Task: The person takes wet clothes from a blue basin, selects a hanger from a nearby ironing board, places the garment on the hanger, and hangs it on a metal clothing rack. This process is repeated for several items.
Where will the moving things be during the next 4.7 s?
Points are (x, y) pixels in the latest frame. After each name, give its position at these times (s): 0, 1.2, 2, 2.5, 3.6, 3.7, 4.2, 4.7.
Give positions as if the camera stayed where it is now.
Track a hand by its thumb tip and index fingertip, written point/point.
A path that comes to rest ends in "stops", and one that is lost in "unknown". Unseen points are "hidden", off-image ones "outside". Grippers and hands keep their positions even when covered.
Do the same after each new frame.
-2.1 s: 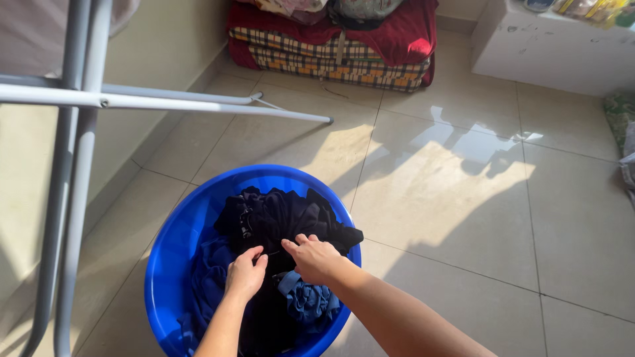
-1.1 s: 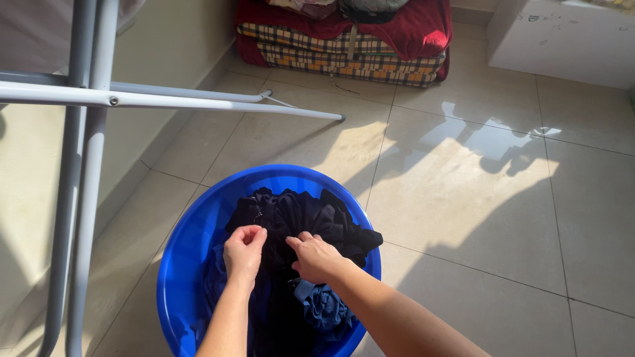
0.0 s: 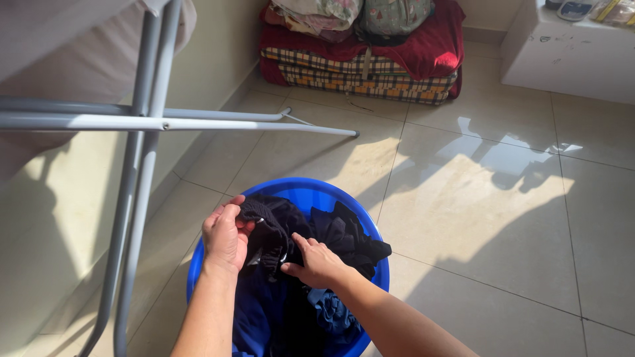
left hand: (237, 208)/(241, 199) (51, 306)/(90, 261) unknown
right hand: (286, 269)/(297, 233) (215, 23)/outside outside outside outside outside outside outside

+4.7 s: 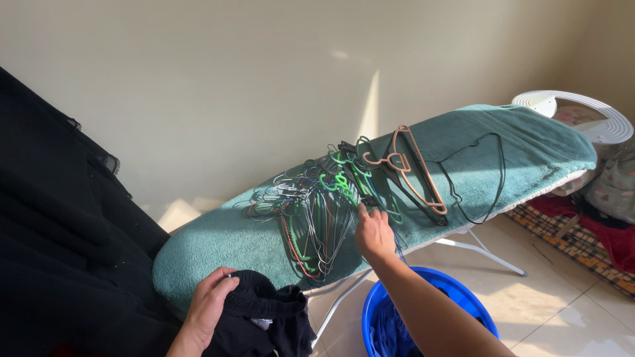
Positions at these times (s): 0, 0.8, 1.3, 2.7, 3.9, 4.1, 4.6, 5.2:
black trousers: (260, 319) (259, 316) (253, 330) (231, 342) (233, 341) (233, 338) (234, 335) (263, 323)
white wire hanger: hidden (323, 219) (327, 217) (288, 239) (276, 214) (276, 217) (308, 224) (288, 213)
bunch of green and black plastic hangers: (355, 186) (375, 186) stops
left hand: (235, 279)/(241, 280) (234, 270)/(239, 270) (227, 270)/(233, 267) (207, 284)/(214, 280) (207, 287)/(215, 282) (207, 284)/(215, 280) (209, 282)/(216, 279) (257, 240)/(268, 236)
right hand: (364, 223)/(361, 204) (345, 229)/(339, 212) (336, 250)/(341, 246) (273, 303)/(279, 305) (273, 271)/(271, 274) (273, 272)/(269, 275) (348, 234)/(344, 230) (291, 235)/(285, 231)

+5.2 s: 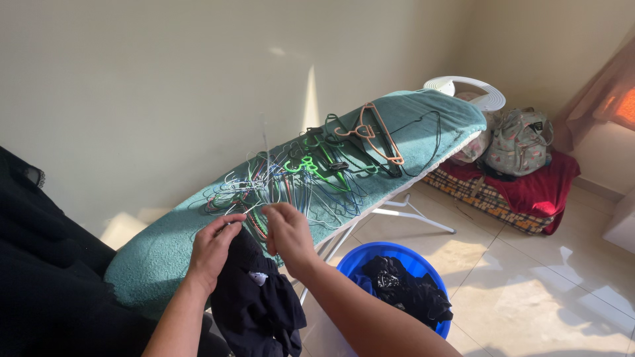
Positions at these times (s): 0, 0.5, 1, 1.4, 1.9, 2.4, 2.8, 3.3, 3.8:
black trousers: (256, 297) (272, 292) (257, 284) (258, 282) (266, 278) (263, 282) (261, 286) (268, 292) (252, 314)
white wire hanger: (263, 193) (253, 219) (250, 231) (244, 235) (250, 231) (250, 231) (244, 234) (248, 229) (257, 236)
left hand: (237, 225)/(246, 220) (245, 227)/(243, 230) (235, 237)/(237, 236) (228, 240)/(230, 238) (236, 236)/(233, 234) (239, 233)/(234, 232) (228, 241)/(220, 243) (237, 245)/(234, 242) (222, 257)/(223, 253)
right hand: (270, 212)/(262, 210) (268, 225)/(271, 224) (299, 186)/(291, 175) (301, 181)/(292, 178) (309, 187)/(297, 183) (318, 184)/(306, 184) (323, 186)/(312, 186) (273, 199)/(270, 188) (244, 209)/(239, 197)

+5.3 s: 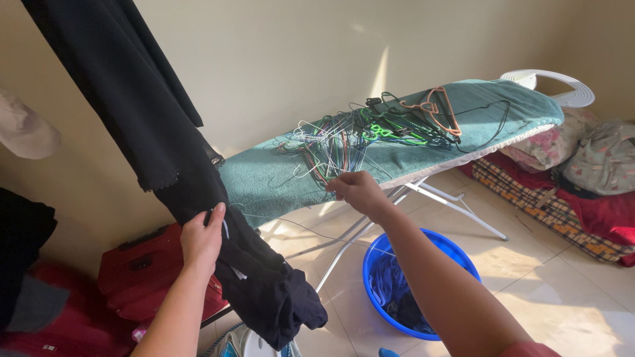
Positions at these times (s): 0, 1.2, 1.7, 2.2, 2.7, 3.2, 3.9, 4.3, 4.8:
black trousers: (266, 283) (296, 310) outside outside outside outside outside (63, 335) (88, 274)
white wire hanger: (313, 213) (345, 272) (352, 316) (233, 319) outside outside outside outside outside
left hand: (222, 206)/(218, 218) (275, 256)/(283, 225) (310, 291)/(309, 277) (200, 330)/(203, 316) outside outside outside outside/(5, 291) (20, 224)/(36, 216)
right hand: (331, 183)/(329, 190) (315, 245)/(316, 243) (322, 290)/(327, 260) (286, 299)/(304, 286) outside/(185, 352) (171, 319)/(173, 307) (114, 298)/(107, 291) (120, 255)/(119, 240) (123, 186)/(130, 166)

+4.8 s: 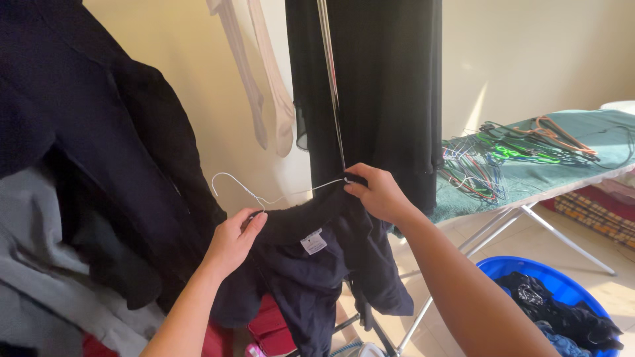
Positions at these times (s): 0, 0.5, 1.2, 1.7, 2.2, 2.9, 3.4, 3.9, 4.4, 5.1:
black trousers: (313, 263) (311, 236) (270, 190) (244, 98) (166, 14) outside (161, 30) (123, 40) outside (214, 156)
white wire hanger: (278, 199) (254, 163) (218, 78) outside outside outside outside outside outside hidden
left hand: (262, 217)/(260, 213) (250, 176)/(255, 172) (220, 112)/(227, 107) (156, 44)/(111, 14) outside outside outside outside (131, 25)/outside (376, 141)/(320, 116)
right hand: (347, 187)/(346, 172) (329, 158)/(324, 140) (282, 108)/(280, 91) outside outside outside outside outside (179, 54)/outside (461, 166)/(464, 88)

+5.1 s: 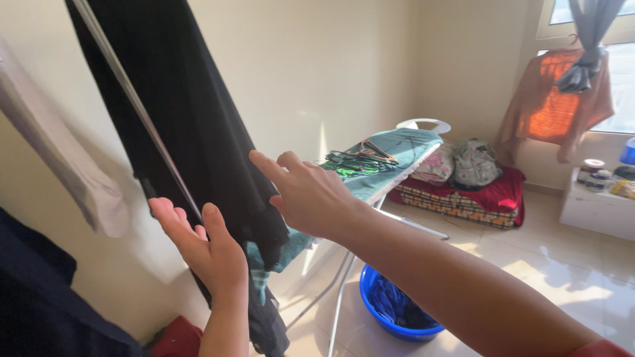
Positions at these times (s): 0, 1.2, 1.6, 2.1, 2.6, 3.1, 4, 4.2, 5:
blue garment: (389, 297) (389, 297) (389, 297) (389, 297) (389, 297) (365, 291) (378, 273) (388, 276) (383, 271)
left hand: (208, 205)/(157, 198) (379, 180)/(356, 173) (391, 201)/(373, 194) (387, 247)/(377, 236) (377, 284)/(370, 275) (359, 314)/(358, 311) (371, 256)/(364, 254) (384, 276)/(373, 261) (377, 257)/(381, 257)
right hand: (275, 204)/(255, 153) (402, 194)/(393, 167) (404, 212)/(394, 191) (397, 255)/(388, 239) (387, 283)/(378, 269) (384, 294)/(375, 279) (385, 271)/(380, 271) (389, 260)/(386, 262) (387, 280)/(386, 270)

